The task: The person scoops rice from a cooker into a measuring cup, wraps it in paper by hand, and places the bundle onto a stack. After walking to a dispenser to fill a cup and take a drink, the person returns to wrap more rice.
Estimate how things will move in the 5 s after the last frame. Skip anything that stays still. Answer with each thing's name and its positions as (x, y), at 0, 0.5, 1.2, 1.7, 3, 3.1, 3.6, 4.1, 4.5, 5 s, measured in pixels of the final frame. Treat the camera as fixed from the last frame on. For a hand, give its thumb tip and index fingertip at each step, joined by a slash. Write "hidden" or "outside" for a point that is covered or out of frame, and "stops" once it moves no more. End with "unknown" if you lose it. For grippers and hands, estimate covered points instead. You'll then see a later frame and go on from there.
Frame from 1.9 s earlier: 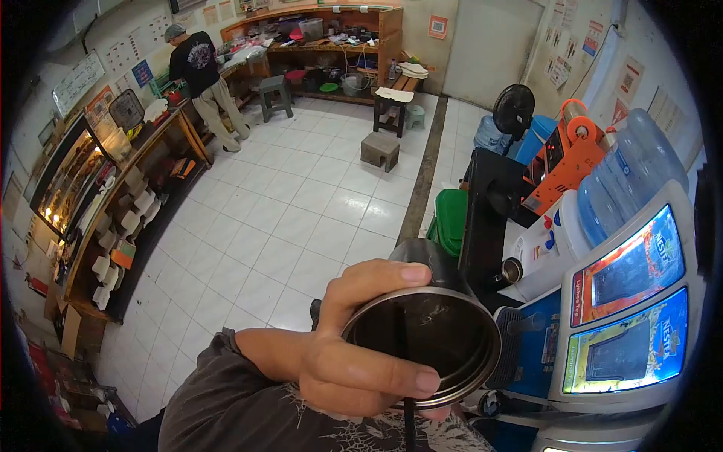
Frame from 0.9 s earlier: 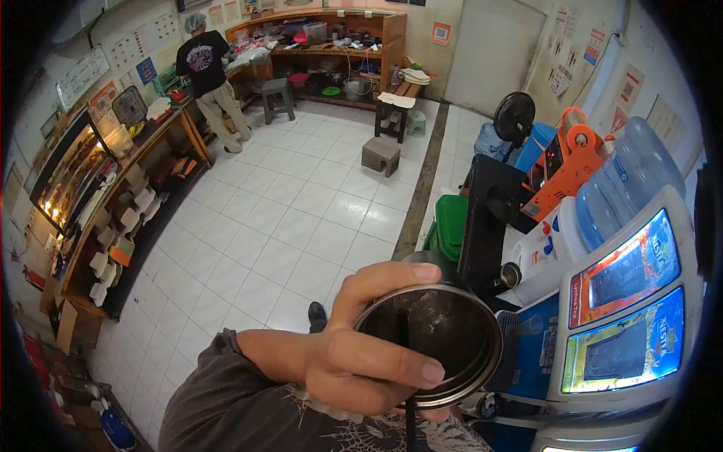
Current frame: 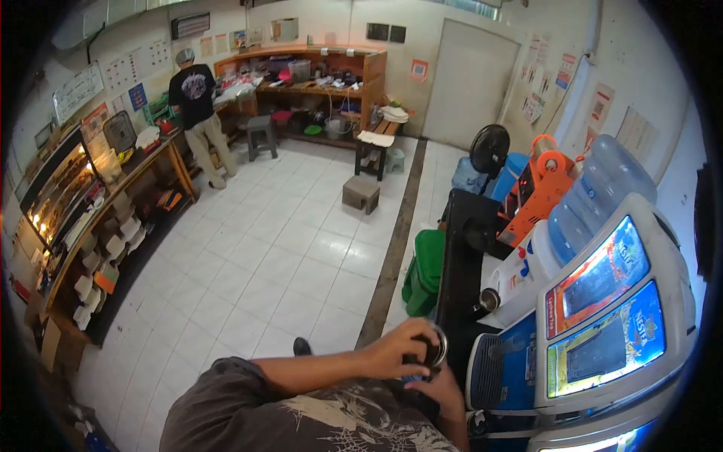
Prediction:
metal tumbler with black straw: (425, 353) (468, 360) (467, 359) (464, 362) hidden hidden hidden hidden hidden hidden
left hand: (424, 373)/(414, 362) (359, 358)/(359, 343) (299, 399)/(303, 393) (306, 402)/(308, 399) (280, 414)/(282, 404) (268, 427)/(270, 416) outside outside outside unknown
right hand: (407, 384)/(425, 342) (447, 366)/(477, 358) (449, 365)/(473, 359) (438, 377)/(459, 376) (353, 367)/(356, 355) (330, 368)/(332, 358) (270, 408)/(271, 401) outside outside unknown

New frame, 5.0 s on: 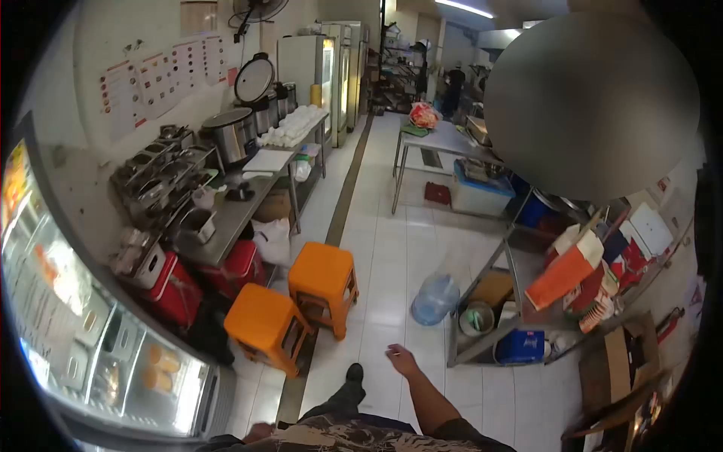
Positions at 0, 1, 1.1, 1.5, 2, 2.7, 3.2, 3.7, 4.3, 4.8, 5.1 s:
pink measuring scoop: hidden hidden hidden hidden (243, 114) (231, 139) (224, 120) (243, 128) (234, 121) (237, 106) (232, 113)
white rice paddle: hidden (252, 175) (252, 175) (252, 175) (252, 175) (252, 175) (252, 175) (252, 176) (225, 128) (232, 110) (225, 115)
left hand: (282, 431)/(277, 429) (335, 251)/(333, 255) (337, 243)/(335, 248) (311, 217)/(310, 223) (261, 168)/(251, 168) (229, 128)/(228, 131) (227, 116)/(225, 118) (261, 172)/(255, 178) (233, 126)/(228, 125) (234, 111)/(231, 110) (227, 114)/(224, 113)
right hand: (391, 359)/(394, 355) (421, 233)/(418, 235) (409, 214)/(410, 216) (363, 170)/(364, 174) (290, 124)/(286, 127) (223, 134)/(218, 138) (227, 117)/(224, 118) (239, 128)/(240, 127) (241, 116)/(241, 118) (243, 106)/(244, 107) (238, 112)/(239, 114)

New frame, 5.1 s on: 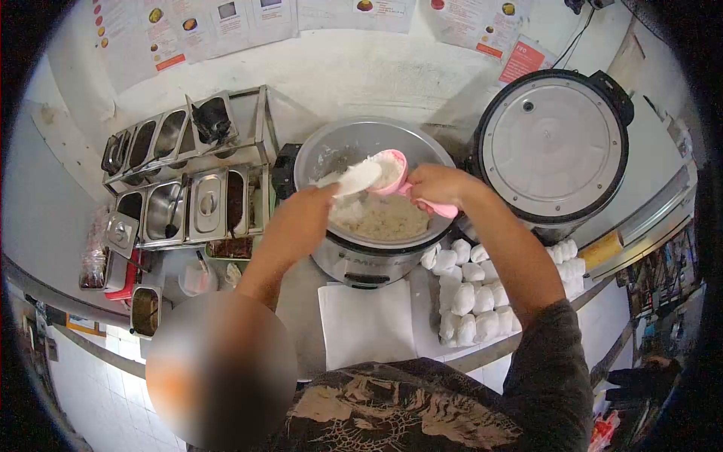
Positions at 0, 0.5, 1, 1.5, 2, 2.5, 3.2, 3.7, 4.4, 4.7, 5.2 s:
pink measuring scoop: (398, 181) (353, 215) (416, 207) (431, 203) (435, 209) (379, 319) (423, 305) stops
white rice paddle: (357, 179) (312, 193) (399, 199) (409, 186) (368, 186) (334, 209) stops
left hand: (327, 202)/(334, 185) (290, 233)/(296, 217) (369, 223)/(379, 205) (382, 208)/(391, 191) (354, 204)/(350, 196) (343, 349)/(346, 334) (342, 354)/(342, 347) (344, 360)/(344, 352) (339, 346)/(335, 347) (336, 321)/(333, 315) (345, 323)/(345, 319)
right hand: (412, 199)/(412, 204) (372, 221)/(372, 217) (421, 219)/(426, 231) (439, 219)/(446, 234) (451, 241)/(449, 247) (406, 331)/(396, 311) (418, 335)/(429, 311) (403, 357)/(399, 350) (404, 337)/(409, 327) (379, 364)/(373, 348) (400, 330)/(403, 313)

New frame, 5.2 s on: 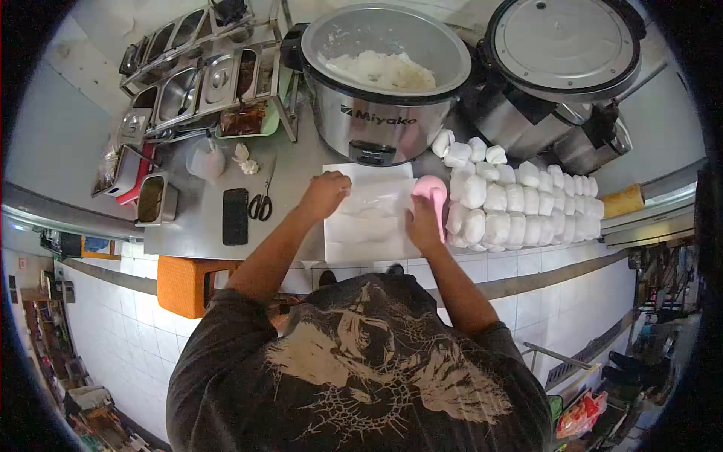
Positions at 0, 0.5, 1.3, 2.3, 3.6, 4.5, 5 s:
white rice wrapping paper: (368, 217) (360, 228) (370, 225) (373, 224) (420, 242) (598, 233) (585, 220)
left hand: (345, 195)/(346, 190) (339, 232)/(349, 220) (355, 238)/(357, 221) (355, 232)/(356, 222) (414, 236)/(417, 225) (516, 235)/(510, 230) (495, 230)/(490, 233)
right hand: (404, 214)/(410, 195) (382, 233)/(373, 221) (388, 235)/(388, 217) (392, 234)/(390, 229) (439, 244)/(434, 237) (603, 229)/(604, 230) (592, 217)/(591, 216)

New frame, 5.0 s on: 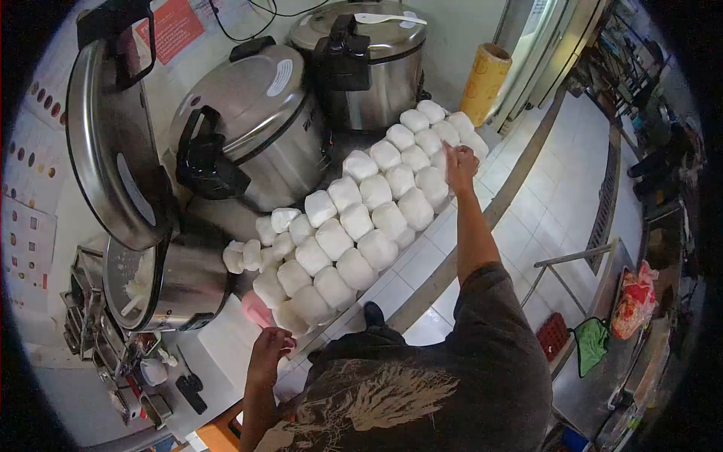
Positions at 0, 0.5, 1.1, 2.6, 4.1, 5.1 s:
pink measuring scoop: (258, 311) (258, 311) (228, 322) (118, 293) (115, 299) (192, 369)
white rice paddle: (133, 303) (133, 303) (146, 288) (118, 299) (126, 264) (135, 299)
left hand: (280, 333)/(285, 333) (204, 345)/(208, 343) (132, 297)/(133, 290) (121, 337)/(116, 320) (120, 312)/(117, 291) (209, 372)/(201, 362)
right hand: (448, 151)/(449, 148) (379, 207)/(378, 192) (243, 344)/(238, 335) (130, 299)/(136, 304) (139, 292)/(144, 299) (236, 359)/(215, 345)

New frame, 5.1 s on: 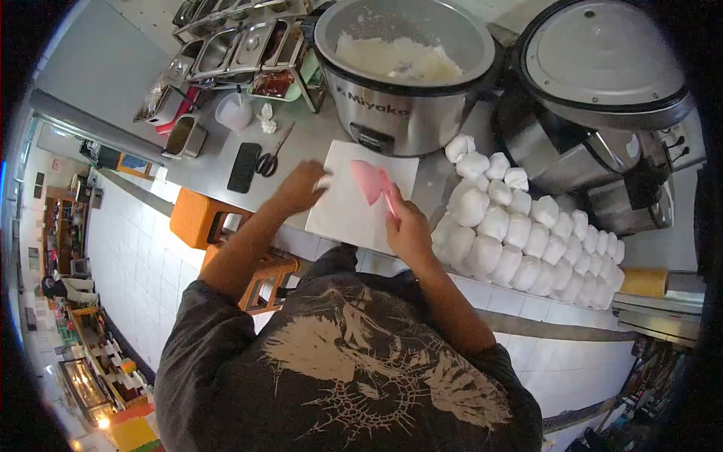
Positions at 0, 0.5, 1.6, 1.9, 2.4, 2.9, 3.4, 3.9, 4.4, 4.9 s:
pink measuring scoop: (373, 184) (340, 198) (405, 199) stops
white rice wrapping paper: (354, 203) (354, 203) (356, 197) (355, 204) (359, 206) (357, 204) (350, 208) (350, 218) (357, 215) (359, 213)
left hand: (325, 186)/(330, 170) (317, 218)/(323, 211) (321, 208)/(324, 195) (308, 224)/(309, 221) (323, 203)/(320, 204) (340, 169)/(343, 155) (327, 188)/(330, 187) (341, 245)/(352, 214) (335, 234)/(344, 211) (342, 210)/(342, 206)
right hand: (390, 216)/(392, 185) (384, 227)/(372, 205) (361, 233)/(366, 224) (372, 244)/(373, 238) (396, 219)/(404, 212) (355, 236)/(359, 213) (369, 194)/(360, 172) (356, 236)/(359, 212) (357, 248)/(369, 218) (375, 215)/(375, 209)

